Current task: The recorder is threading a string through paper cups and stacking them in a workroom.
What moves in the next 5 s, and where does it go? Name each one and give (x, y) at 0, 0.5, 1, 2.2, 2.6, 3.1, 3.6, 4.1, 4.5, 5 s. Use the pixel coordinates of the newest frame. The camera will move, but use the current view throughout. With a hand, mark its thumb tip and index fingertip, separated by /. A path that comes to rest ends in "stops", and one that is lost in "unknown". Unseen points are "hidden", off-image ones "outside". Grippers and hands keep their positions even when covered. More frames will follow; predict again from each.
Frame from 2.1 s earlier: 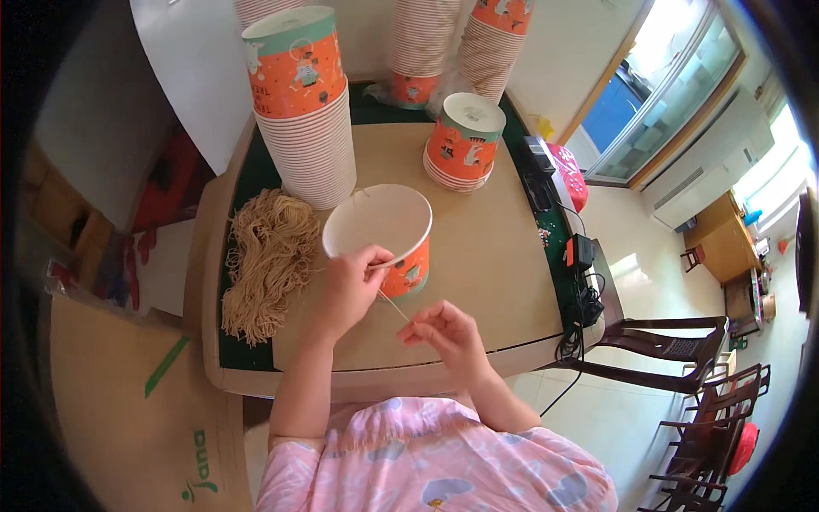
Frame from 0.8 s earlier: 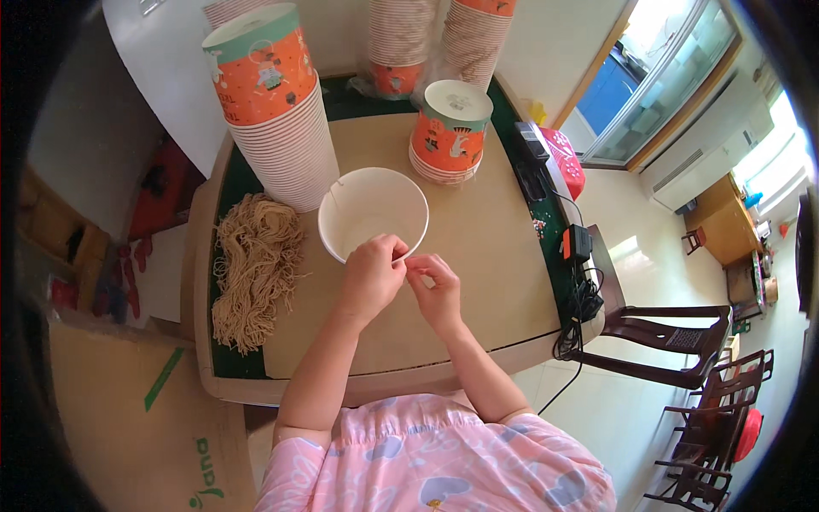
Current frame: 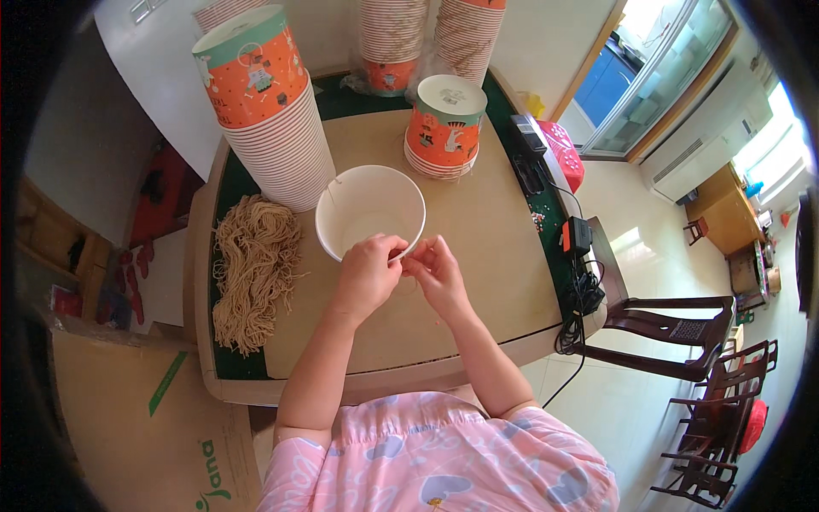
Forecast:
orange and green paper cup: (370, 216) (373, 218) (357, 232) (358, 237) (360, 239) (358, 240) (355, 240) stops
piece of beige string: (404, 269) (407, 271) (407, 274) (404, 261) (403, 261) (402, 262) (402, 255) (414, 250) (415, 251) (409, 259)
right hand: (405, 260)/(415, 254) (409, 259)/(416, 254) (413, 258)/(419, 254) (406, 265)/(413, 251) (410, 263)/(416, 251) (402, 270)/(406, 257) (413, 254)/(418, 249) (458, 231)/(465, 215) (428, 253)/(424, 235) (438, 247)/(441, 246)

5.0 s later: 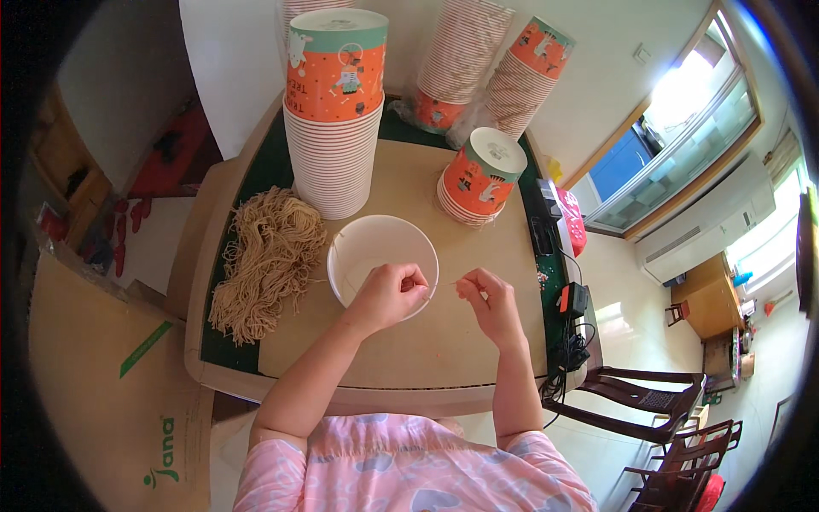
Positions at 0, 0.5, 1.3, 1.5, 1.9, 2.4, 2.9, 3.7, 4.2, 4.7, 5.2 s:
piece of beige string: (431, 291) (421, 282) (415, 291) (418, 294) (418, 298) (431, 301) (426, 302) (421, 299) (417, 296) (412, 297) (408, 295)
left hand: (424, 289)/(420, 290) (421, 284)/(419, 276) (425, 279)/(413, 298) (426, 284)/(417, 298) (426, 289)/(425, 298) (425, 307)/(422, 305) (419, 308)/(416, 306) (415, 304)/(413, 301) (407, 298)/(405, 295) (410, 302)/(410, 289) (405, 297)/(405, 284)
right hand: (460, 285)/(463, 286) (452, 293)/(457, 290) (417, 303)/(421, 298) (417, 306)/(422, 303) (417, 311)/(422, 305) (434, 297)/(434, 296) (429, 304)/(424, 300) (426, 300)/(420, 300) (423, 300)/(423, 294) (417, 303)/(419, 297) (415, 303)/(417, 297)

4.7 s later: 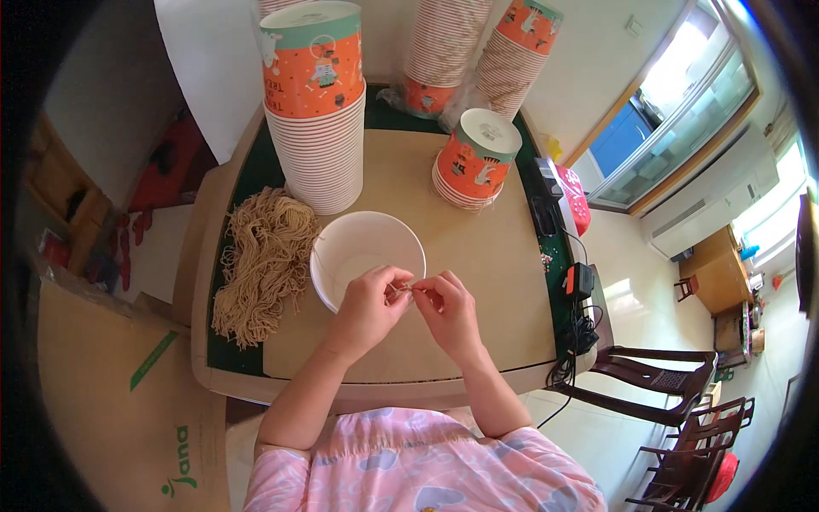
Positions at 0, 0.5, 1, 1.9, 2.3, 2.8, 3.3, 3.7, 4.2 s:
orange and green paper cup: (367, 259) (366, 258) (369, 262) (374, 263) (372, 263) (371, 265) (367, 261) (368, 262) (380, 272)
piece of beige string: (409, 288) (406, 287) (407, 289) (409, 288) (408, 292) (417, 287) (425, 296) (433, 279) (438, 278)
left hand: (408, 293)/(407, 280) (403, 289)/(402, 276) (404, 292)/(404, 282) (400, 282)/(400, 282) (405, 285)/(403, 287) (407, 284)/(404, 289) (418, 279)/(417, 290) (422, 283)/(425, 276) (350, 220)/(349, 221)
right hand: (415, 294)/(417, 288) (414, 294)/(415, 288) (414, 293)/(416, 290) (417, 295)/(418, 291) (416, 295)/(416, 292) (419, 292)/(419, 286) (431, 299)/(434, 294) (430, 279)/(434, 268) (415, 239)/(415, 241)

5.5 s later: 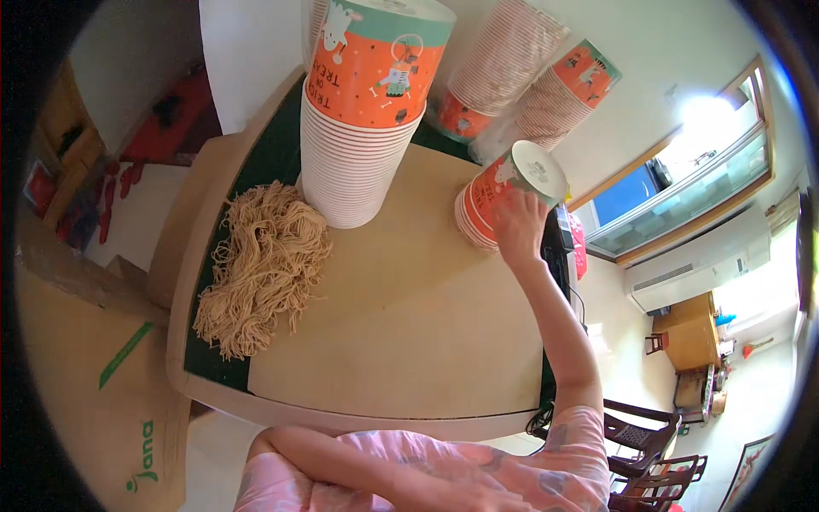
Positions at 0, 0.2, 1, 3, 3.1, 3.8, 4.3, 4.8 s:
orange and green paper cup: (512, 189) (525, 201) (536, 197) stops
orange and green paper cup: (375, 61) (375, 61) (375, 61) (386, 39) (400, 6) (618, 188) (456, 362) (426, 362)
left hand: outside outside (452, 494)/(444, 491) (301, 80)/(305, 87) (299, 42)/(310, 48) (447, 215)/(451, 190) (398, 401)/(403, 398) (363, 373)/(367, 361)
right hand: (501, 214)/(499, 208) (487, 238)/(485, 225) (476, 381)/(483, 355) (439, 92)/(434, 102) (455, 69)/(443, 76) (409, 258)/(406, 235) (531, 328)/(539, 311) (522, 347)/(527, 334)

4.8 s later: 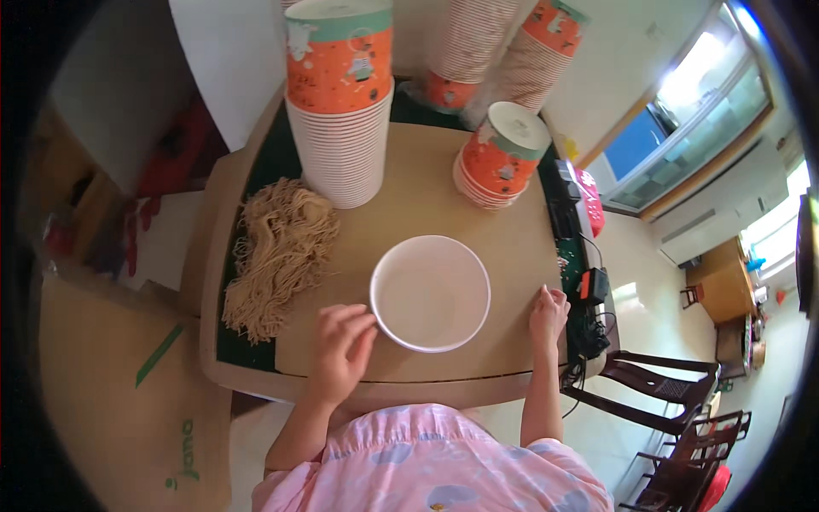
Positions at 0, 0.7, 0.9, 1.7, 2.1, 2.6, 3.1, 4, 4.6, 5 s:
orange and green paper cup: (430, 293) (430, 293) (430, 293) (430, 293) (430, 293) (430, 293) (430, 293) (402, 271) (407, 278) (401, 282)
piece of beige string: hidden hidden hidden (281, 276) (363, 351) (402, 368) (436, 363) (442, 355) stops
left hand: (371, 333)/(372, 318) (303, 302)/(300, 300) (291, 274)/(288, 271) (293, 264)/(289, 265) (394, 390)/(391, 385) (392, 396)/(389, 394) (432, 365)/(433, 354) (417, 321)/(426, 302) (427, 324)/(432, 310) (434, 310)/(432, 309)
right hand: (540, 302)/(543, 287) (435, 350)/(431, 339) (411, 381)/(405, 370) (414, 362)/(405, 348) (395, 368)/(384, 368) (492, 323)/(492, 311) (466, 347)/(479, 326) (440, 311)/(441, 311) stops

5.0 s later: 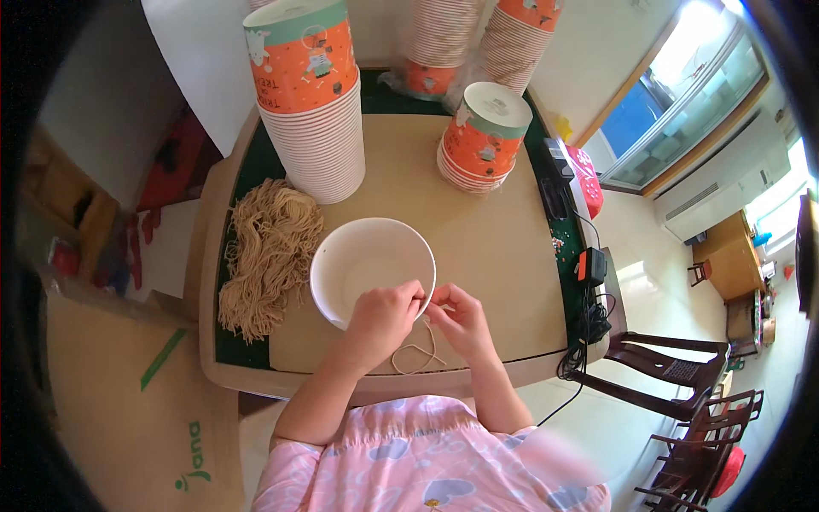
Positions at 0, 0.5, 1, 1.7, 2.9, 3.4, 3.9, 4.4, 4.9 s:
orange and green paper cup: (372, 273) (375, 266) (376, 268) (381, 267) (387, 266) (377, 278) (367, 279) (373, 285) (370, 285)
piece of beige string: (426, 343) (410, 343) (419, 336) (400, 340) (395, 340) (405, 337) (399, 345) (414, 354) (409, 355)
left hand: (418, 300)/(417, 299) (415, 299)/(412, 285) (421, 289)/(418, 252) (435, 291)/(431, 289) (437, 286)/(425, 301) (438, 286)/(437, 292) (435, 294)/(431, 294) (428, 315)/(428, 314) (419, 308)/(417, 305)
right hand: (427, 306)/(428, 301) (432, 299)/(430, 273) (432, 293)/(433, 266) (448, 278)/(450, 271) (420, 309)/(423, 304) (436, 301)/(438, 297) (442, 296)/(442, 296) (442, 301)/(437, 302) (435, 307)/(431, 302)

